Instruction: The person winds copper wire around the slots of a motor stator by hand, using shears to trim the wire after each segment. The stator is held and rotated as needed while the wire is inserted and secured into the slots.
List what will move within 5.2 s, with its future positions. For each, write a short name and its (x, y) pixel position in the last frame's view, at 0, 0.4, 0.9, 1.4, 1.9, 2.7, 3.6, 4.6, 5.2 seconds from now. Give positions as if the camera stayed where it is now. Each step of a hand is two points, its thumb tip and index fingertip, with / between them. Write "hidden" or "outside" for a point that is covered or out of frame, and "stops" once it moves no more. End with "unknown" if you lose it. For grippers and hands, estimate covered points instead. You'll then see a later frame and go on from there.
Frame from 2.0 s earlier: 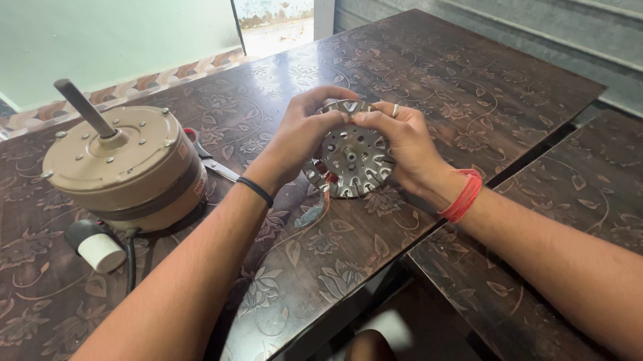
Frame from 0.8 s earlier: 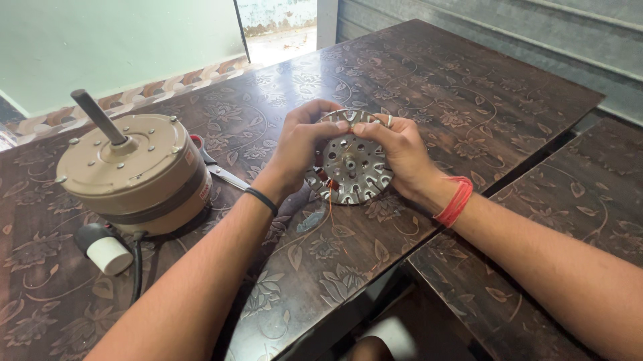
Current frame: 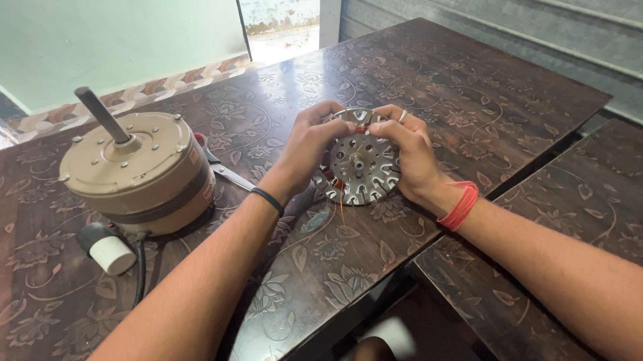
thin copper wire: (342, 213) (342, 213) (342, 213) (342, 213) (388, 196) (414, 252) (413, 266) (413, 267) (407, 248)
left hand: (349, 126)/(351, 125) (357, 126)/(356, 132) (358, 126)/(357, 129) (358, 125)/(354, 128) (363, 132)/(372, 128) (364, 126)/(359, 104) (357, 122)/(367, 106) (351, 121)/(357, 124) (365, 129)/(362, 120)
right hand: (376, 127)/(372, 117) (377, 125)/(371, 118) (378, 126)/(371, 121) (379, 131)/(391, 109) (372, 139)/(377, 134) (383, 118)/(388, 111) (408, 119)/(401, 115) (385, 131)/(382, 125) (365, 161)/(373, 167)

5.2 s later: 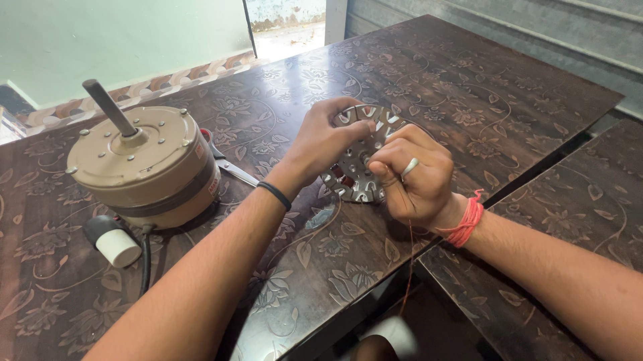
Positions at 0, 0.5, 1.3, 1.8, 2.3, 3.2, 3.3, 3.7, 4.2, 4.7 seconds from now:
red and black handled scissors: (222, 161) (222, 161) (222, 161) (222, 153) (222, 146) (327, 126) (367, 129) (408, 173) (485, 29) (463, 38)
thin copper wire: (411, 246) (335, 269) (342, 293) (333, 250) (333, 253) (328, 268) stops
left hand: (369, 125)/(366, 116) (364, 125)/(357, 120) (338, 88)/(339, 105) (288, 146)/(285, 147) (282, 151)/(283, 138) (298, 12)/(301, 11) (335, 33)/(338, 33) (386, 67)/(379, 77) (368, 130)/(371, 101) (369, 132)/(377, 108)
right hand: (369, 157)/(377, 164) (357, 248)/(343, 243) (360, 183)/(350, 173) (360, 173)/(354, 164) (353, 187)/(345, 180) (368, 142)/(398, 106) (362, 146)/(403, 102) (373, 144)/(385, 122) (441, 52)/(424, 68) (424, 61)/(406, 78)

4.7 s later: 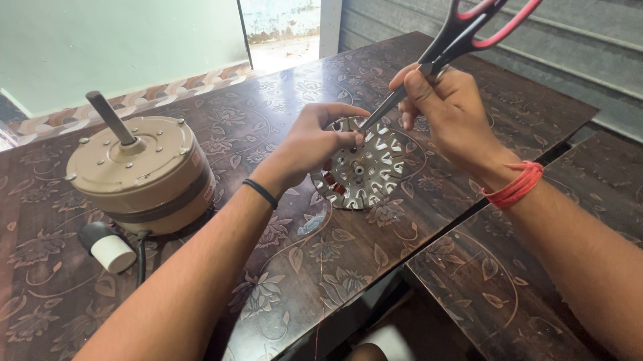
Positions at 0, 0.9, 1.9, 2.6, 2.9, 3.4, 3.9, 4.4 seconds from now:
red and black handled scissors: (437, 58) (455, 88) (449, 157) (428, 172) (424, 183) (426, 136) (413, 167) (402, 182)
right hand: (410, 76)/(394, 91) (393, 112)/(397, 111) (387, 135)/(392, 131) (379, 144)/(385, 142) (375, 145)/(383, 142) (379, 133)/(375, 134) (374, 139)/(378, 138) (369, 136)/(374, 137)

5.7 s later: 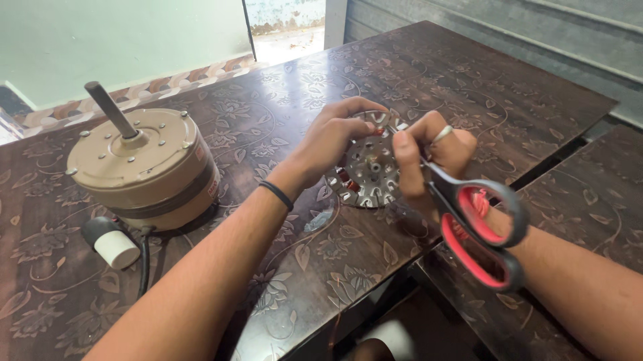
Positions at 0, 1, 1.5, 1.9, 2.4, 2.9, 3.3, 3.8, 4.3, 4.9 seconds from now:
round slotted metal motor stator: (371, 161) (353, 162) (374, 162) (367, 160) (333, 155) (327, 159) (326, 160) (329, 160) (333, 158) (358, 156)
red and black handled scissors: (450, 196) (368, 203) (467, 161) (461, 181) (498, 130) (490, 128) (470, 126) (467, 115) (453, 185) (509, 113)
left hand: (370, 126)/(385, 116) (369, 132)/(380, 117) (367, 118)/(375, 114) (379, 101)/(367, 112) (342, 102)/(359, 104) (332, 110)/(353, 114) (332, 113)/(352, 114) (337, 112)/(351, 118) (347, 109)/(348, 120) (355, 90)/(347, 114)
right hand: (400, 132)/(407, 147) (364, 150)/(373, 148) (435, 95)/(416, 116) (414, 110)/(399, 122) (412, 105)/(410, 93) (398, 125)/(395, 122) (389, 130)/(387, 130) (384, 128)/(381, 130) (371, 146)/(368, 144) (450, 115)/(448, 110)

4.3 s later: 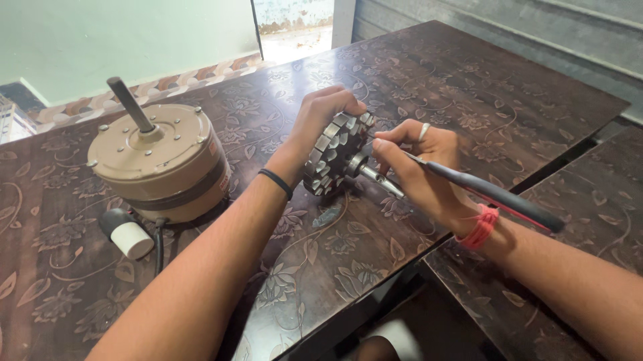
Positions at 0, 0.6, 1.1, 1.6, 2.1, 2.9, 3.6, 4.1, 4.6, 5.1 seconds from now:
round slotted metal motor stator: (339, 154) (364, 152) (381, 149) (383, 159) (383, 157) (384, 162) (378, 159) (394, 159) (392, 159) (388, 159)
red and black handled scissors: (457, 178) (516, 109) (402, 101) (388, 105) stops
thin copper wire: (343, 269) (343, 269) (343, 269) (343, 269) (358, 266) (386, 148) (384, 177) (391, 112) (391, 106) (382, 112)
left hand: (353, 105)/(354, 117) (361, 86)/(353, 111) (377, 109)/(377, 102) (368, 111)/(390, 105) (373, 125)/(377, 115) (382, 126)/(380, 99) (390, 132)/(383, 113) (383, 123)/(394, 111) (380, 107)/(392, 111) (363, 108)/(370, 104)
right hand: (377, 142)/(374, 140) (456, 112)/(454, 106) (414, 125)/(422, 118) (409, 137)/(418, 126) (423, 73)/(416, 75) (392, 149)/(394, 147) (393, 193)/(395, 191) (398, 104)/(399, 97) (399, 96)/(400, 91) (394, 114)/(392, 99)

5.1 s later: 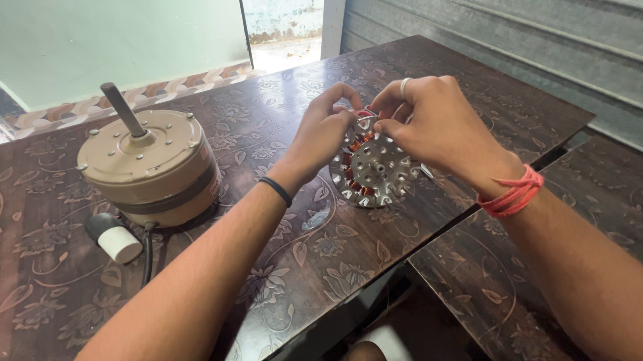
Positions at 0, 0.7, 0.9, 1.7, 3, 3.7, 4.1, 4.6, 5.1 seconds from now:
thin copper wire: (370, 120) (375, 125) (376, 127) (391, 151) (354, 203) (364, 179) (371, 174) (358, 189) hidden
left hand: (352, 116)/(359, 112) (350, 135)/(363, 124) (354, 134)/(365, 129) (364, 145)/(371, 146) (372, 137)/(373, 121) (385, 135)/(385, 126) (382, 133)/(380, 123) (376, 135)/(375, 124) (352, 131)/(367, 126)
right hand: (381, 122)/(379, 108) (383, 122)/(385, 115) (386, 126)/(386, 122) (406, 156)/(404, 154) (339, 301)/(338, 305) (307, 243)/(325, 253) (318, 233)/(317, 230) (291, 302)/(301, 286) (382, 112)/(376, 120)

